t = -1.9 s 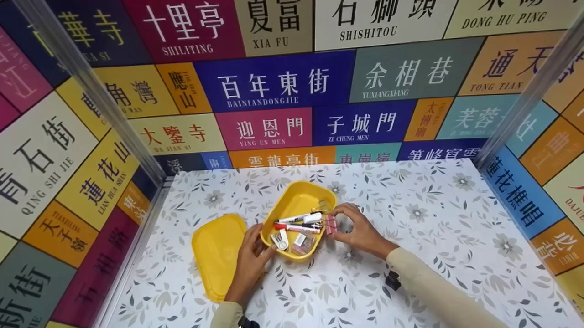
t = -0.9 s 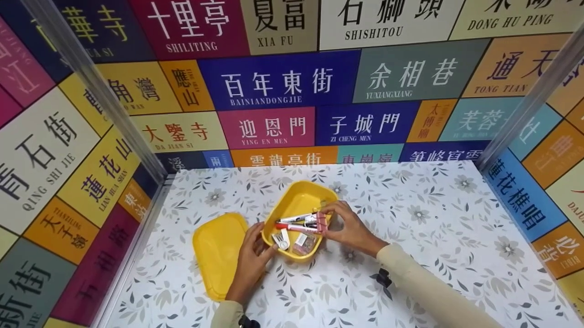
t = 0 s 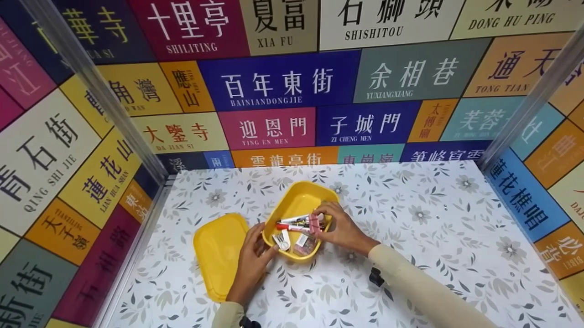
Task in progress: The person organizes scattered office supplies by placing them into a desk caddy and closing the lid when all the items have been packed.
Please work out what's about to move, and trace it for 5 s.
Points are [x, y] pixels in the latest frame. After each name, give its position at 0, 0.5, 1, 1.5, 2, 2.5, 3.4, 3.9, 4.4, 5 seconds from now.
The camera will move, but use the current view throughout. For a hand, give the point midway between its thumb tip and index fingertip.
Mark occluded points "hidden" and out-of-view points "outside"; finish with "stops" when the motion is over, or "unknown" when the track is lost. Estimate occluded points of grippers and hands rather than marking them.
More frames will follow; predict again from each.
small pink eraser-like block: [314, 224] [310, 225] [305, 226] [298, 231] stops
left hand: [277, 229] [277, 229] [277, 229] [277, 229] [277, 229] [277, 229] [280, 228] [279, 233] [269, 246] [248, 260]
right hand: [318, 221] [314, 221] [311, 222] [311, 222] [331, 220] [351, 226] [373, 241] [351, 256] [330, 271] [304, 272]

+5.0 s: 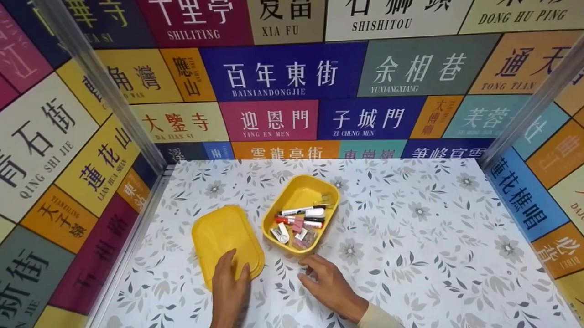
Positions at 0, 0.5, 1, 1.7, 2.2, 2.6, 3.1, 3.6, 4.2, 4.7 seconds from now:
yellow plastic lid: [227, 246] [228, 245] [228, 247] [228, 247] [228, 248] [228, 249] [228, 250] [228, 249] [233, 242] [239, 235]
left hand: [247, 252] [229, 263] [217, 273] [218, 279] [218, 281] [216, 280] [213, 280] [212, 281] [213, 274] [217, 266]
right hand: [303, 266] [293, 260] [282, 259] [271, 262] [268, 260] [268, 260] [267, 262] [265, 260] [272, 257] [278, 253]

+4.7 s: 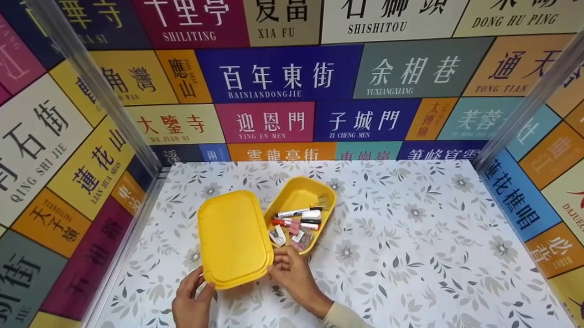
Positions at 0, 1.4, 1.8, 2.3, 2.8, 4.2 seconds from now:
yellow plastic lid: [235, 238] [277, 220] [286, 219] [299, 218] [307, 217] [308, 210]
left hand: [214, 269] [254, 242] [261, 239] [273, 237] [281, 236] [292, 241]
right hand: [275, 256] [312, 245] [320, 245] [332, 246] [340, 244] [328, 240]

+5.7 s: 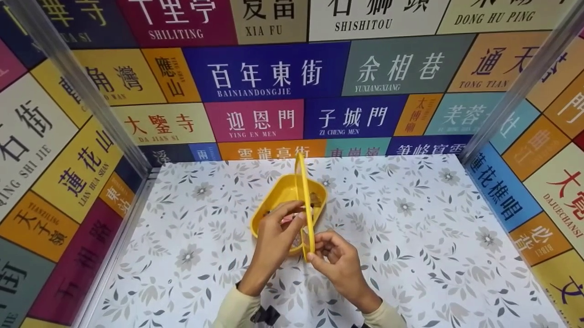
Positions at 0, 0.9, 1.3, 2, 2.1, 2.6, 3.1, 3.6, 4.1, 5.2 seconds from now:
yellow plastic lid: [306, 207] [300, 211] [300, 214] [297, 226] [297, 227] [301, 230] [304, 231] [305, 233] [304, 232] [296, 235]
left hand: [310, 203] [302, 206] [294, 209] [282, 217] [281, 217] [281, 220] [281, 221] [281, 221] [279, 219] [273, 215]
right hand: [315, 244] [305, 253] [305, 251] [334, 233] [336, 231] [341, 229] [342, 230] [343, 229] [343, 231] [331, 241]

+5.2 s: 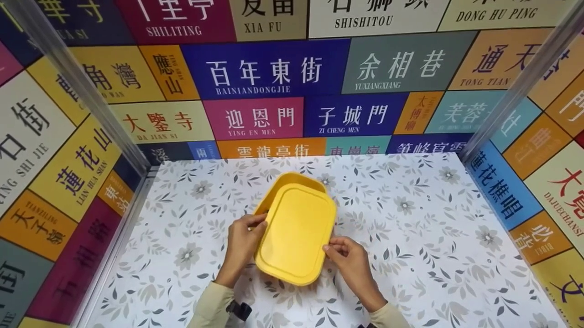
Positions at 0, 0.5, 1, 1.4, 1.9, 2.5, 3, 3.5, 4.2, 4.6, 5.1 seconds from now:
yellow plastic lid: [296, 234] [292, 234] [291, 230] [292, 228] [291, 223] [290, 219] [290, 217] [290, 217] stops
left hand: [273, 213] [269, 212] [268, 207] [268, 204] [267, 200] [266, 197] stops
right hand: [331, 239] [325, 242] [321, 241] [319, 241] [317, 234] [316, 228] [316, 226] [315, 224] [316, 224] [316, 222] [317, 219]

